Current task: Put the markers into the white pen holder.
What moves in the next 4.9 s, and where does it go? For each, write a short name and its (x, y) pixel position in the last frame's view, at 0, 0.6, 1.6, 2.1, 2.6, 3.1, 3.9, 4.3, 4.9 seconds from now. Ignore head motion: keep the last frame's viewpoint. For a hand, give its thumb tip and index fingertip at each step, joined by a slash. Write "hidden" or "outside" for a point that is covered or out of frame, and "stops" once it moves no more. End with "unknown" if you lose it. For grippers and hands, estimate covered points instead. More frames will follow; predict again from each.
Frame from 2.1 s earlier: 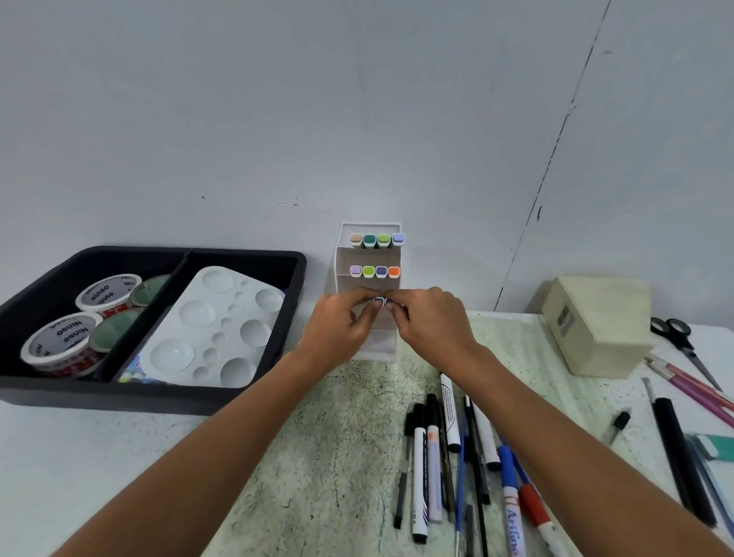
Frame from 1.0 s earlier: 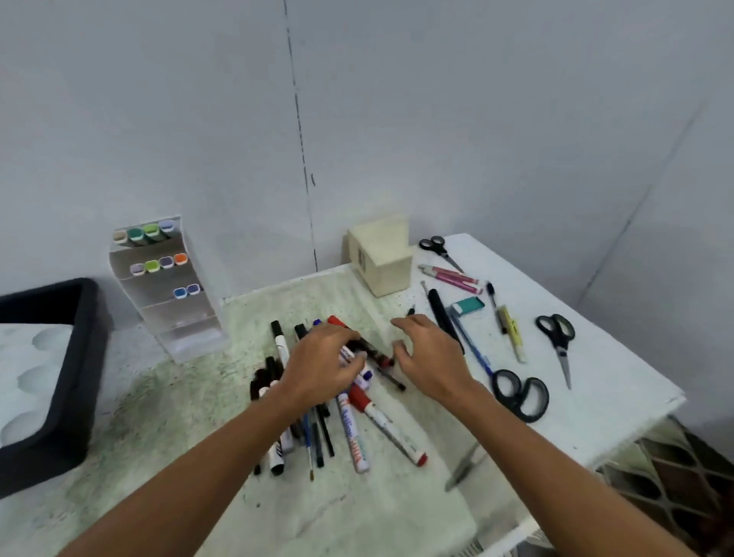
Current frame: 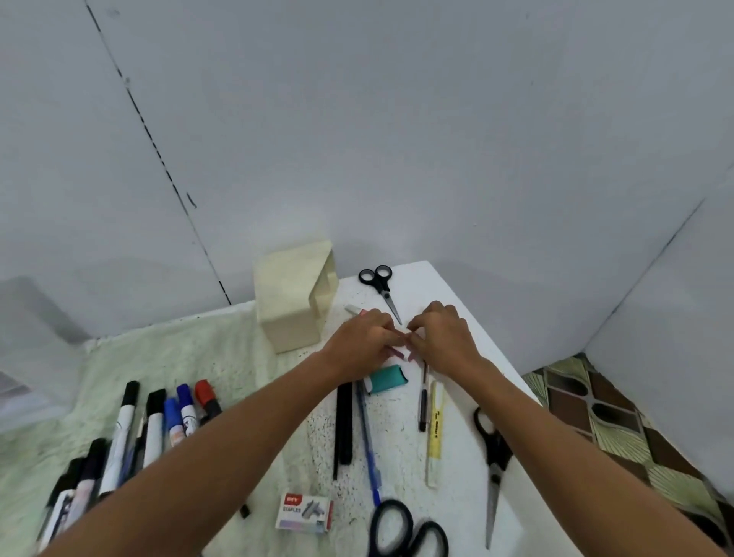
magenta marker: (392, 349) (351, 320) outside outside outside outside outside stops
coral red marker: (408, 341) (373, 276) outside outside outside outside outside stops
left hand: (392, 347)/(401, 342) (361, 299)/(353, 262) outside outside outside outside outside outside outside/(22, 427)
right hand: (410, 330)/(409, 327) (384, 255)/(378, 245) outside outside outside outside outside outside (77, 394)/(69, 362)

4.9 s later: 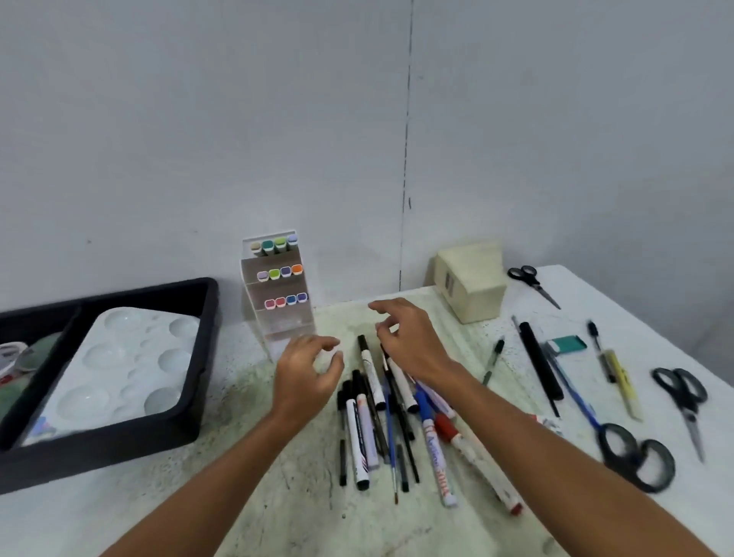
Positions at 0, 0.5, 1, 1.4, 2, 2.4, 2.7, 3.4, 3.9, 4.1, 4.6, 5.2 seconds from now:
yellow marker: (623, 384) (623, 384) (623, 384) (632, 380) (436, 344) (299, 299) (268, 293) (266, 306) stops
left hand: (340, 351)/(338, 345) (552, 362)/(546, 349) (582, 380)/(578, 358) (573, 376)/(571, 356) (420, 349)/(416, 330) (268, 332)/(264, 315) (249, 311)/(231, 251) (248, 317)/(247, 248) (260, 312)/(244, 248) (264, 305)/(237, 271) (267, 305)/(267, 294) (253, 272)/(235, 238)
right hand: (381, 323)/(370, 302) (615, 355)/(600, 344) (622, 375)/(621, 341) (627, 374)/(621, 341) (431, 324)/(424, 300) (301, 304)/(302, 292) (272, 300)/(265, 288) (262, 302)/(259, 300) (264, 301)/(263, 296) (297, 296)/(303, 287) (304, 296)/(301, 286) (314, 265)/(313, 236)

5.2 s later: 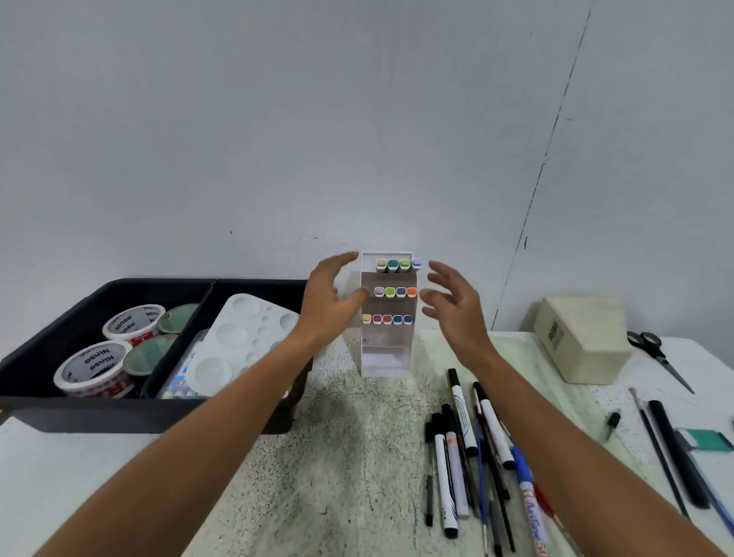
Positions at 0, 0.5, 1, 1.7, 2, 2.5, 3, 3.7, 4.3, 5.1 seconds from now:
small box of staples: (670, 531) (670, 531) (670, 531) (670, 531) (670, 531) (670, 531) (670, 531) (657, 526) (559, 449) (377, 352)
green eraser: (704, 440) (704, 440) (704, 440) (704, 440) (704, 440) (704, 440) (704, 440) (711, 449) (582, 398) (394, 356)
left hand: (368, 288)/(356, 252) (386, 288)/(387, 268) (371, 297)/(383, 284) (376, 336)/(371, 295) (423, 423)/(427, 395) (507, 481)/(503, 425) (686, 556)/(681, 504) (668, 551)/(680, 501) (573, 470)/(568, 424) (372, 372)/(373, 351)
right hand: (424, 291)/(428, 262) (422, 286)/(398, 264) (416, 292)/(417, 276) (415, 317)/(410, 300) (456, 385)/(452, 359) (521, 445)/(513, 422) (724, 453)/(722, 423) (703, 458)/(699, 448) (584, 414)/(579, 392) (400, 375)/(398, 357)

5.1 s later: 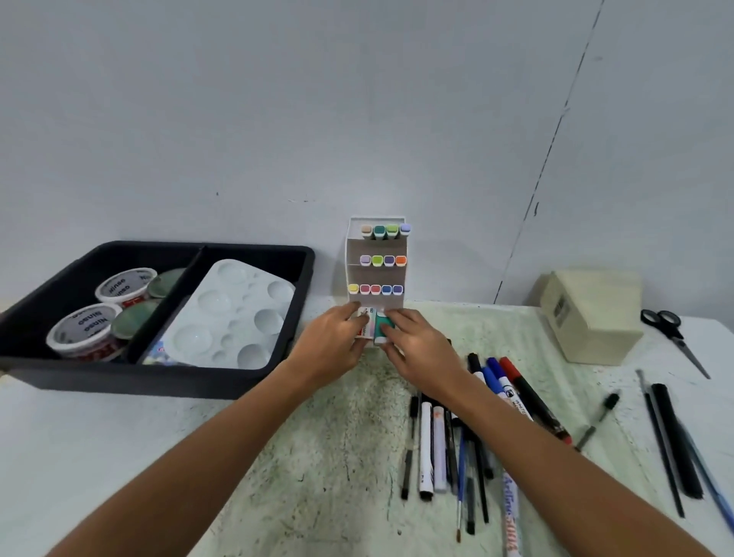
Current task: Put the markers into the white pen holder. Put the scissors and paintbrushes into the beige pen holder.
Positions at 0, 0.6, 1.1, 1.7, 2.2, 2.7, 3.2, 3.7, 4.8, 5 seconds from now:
small box of staples: (366, 323) (367, 313) (363, 305) stops
green eraser: (383, 328) (378, 312) (382, 304) (382, 304) (382, 304) (382, 304) (382, 304) (382, 304) hidden hidden
beige pen holder: (592, 316) (592, 316) (592, 316) (592, 316) (592, 316) (607, 289) (571, 302) (498, 289) (503, 311) (503, 311)
left hand: (358, 344)/(360, 323) (355, 320)/(359, 318) (362, 331)/(353, 321) (377, 336)/(365, 295) (493, 355)/(483, 335) (650, 331)/(620, 292) (574, 317)/(563, 283) (495, 325)/(470, 282) outside outside
right hand: (388, 348)/(386, 330) (386, 330)/(379, 311) (406, 312)/(399, 302) (391, 336)/(396, 291) (549, 321)/(555, 296) (675, 336)/(669, 327) (579, 333)/(576, 307) (506, 332)/(515, 286) outside outside

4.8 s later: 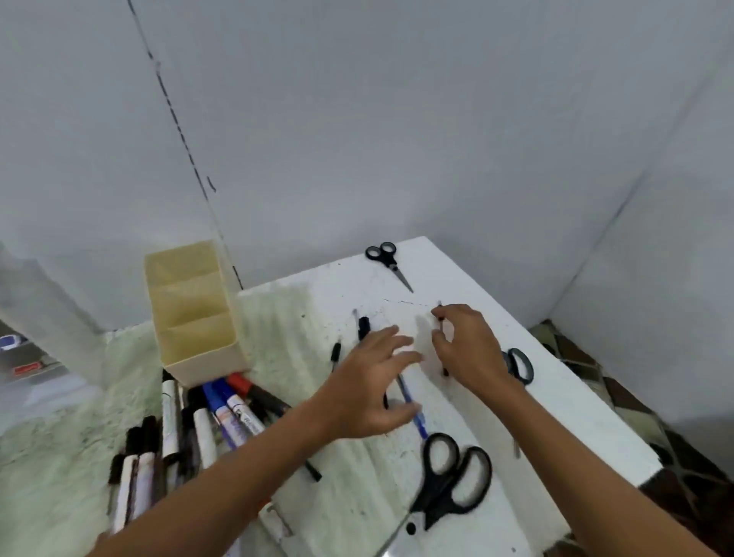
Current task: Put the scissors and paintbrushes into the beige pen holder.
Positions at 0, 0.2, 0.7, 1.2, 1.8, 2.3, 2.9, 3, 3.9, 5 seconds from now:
large black scissors: (430, 505) (426, 511) (455, 480) (452, 477) (422, 434) (418, 400) (380, 370) (378, 368) (355, 342) (56, 142)
medium black scissors: (517, 379) (517, 379) (509, 369) (497, 362) (487, 357) (492, 349) (382, 347) (379, 345) (358, 326) (30, 130)
small black scissors: (389, 262) (389, 262) (389, 262) (389, 262) (389, 262) (389, 262) (389, 262) (389, 262) (380, 252) (177, 189)
left hand: (420, 403)/(417, 354) (482, 509)/(474, 418) (474, 432)/(426, 379) (435, 498)/(448, 441) (472, 424)/(429, 369) (457, 378)/(426, 332) (363, 328)/(366, 297) (363, 330)/(364, 297) (362, 337)/(337, 283) (75, 151)/outside
right hand: (436, 333)/(433, 312) (484, 364)/(498, 341) (485, 355)/(509, 335) (480, 353)/(493, 332) (471, 352)/(482, 332) (472, 346)/(490, 313) (359, 327)/(373, 299) (352, 327)/(365, 305) (374, 258)/(377, 252) (186, 174)/(172, 148)

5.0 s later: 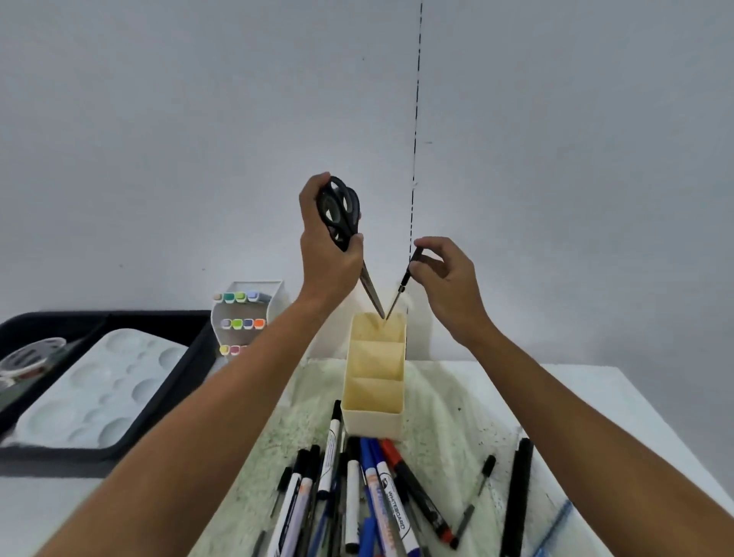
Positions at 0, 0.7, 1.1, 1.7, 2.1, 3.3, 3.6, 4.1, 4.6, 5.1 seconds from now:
large black scissors: (350, 235) (384, 303) (396, 305) (399, 311) (399, 312) (393, 311) stops
medium black scissors: (344, 230) (380, 307) hidden hidden hidden (388, 314) stops
small black scissors: (406, 277) (404, 314) (403, 318) (400, 332) stops
white marker with black cap: (287, 505) (287, 505) (287, 505) (287, 505) (287, 505) (250, 467) (221, 527) (209, 515) stops
pale lilac marker with black cap: (300, 505) (300, 505) (300, 505) (300, 505) (300, 505) (279, 465) (249, 506) (245, 519) stops
blue paintbrush: (313, 540) (313, 540) (313, 540) (313, 540) (313, 540) (313, 540) (313, 540) (313, 540) (313, 540) (304, 487)
left hand: (356, 241)/(333, 179) (385, 315)/(389, 279) (390, 303)/(406, 270) (404, 313)/(399, 300) (403, 321)/(398, 308) (300, 534)/(304, 486) (278, 543)/(272, 454) (242, 547)/(249, 461) (310, 547)/(307, 515) (286, 526)/(284, 532)
right hand: (414, 266)/(412, 246) (401, 324)/(410, 291) (401, 334)/(399, 300) (404, 345)/(405, 306) (406, 352)/(405, 314) (324, 501)/(349, 503) (333, 500)/(345, 507) (314, 478)/(339, 475) (331, 492)/(332, 486) (317, 475)/(329, 475)

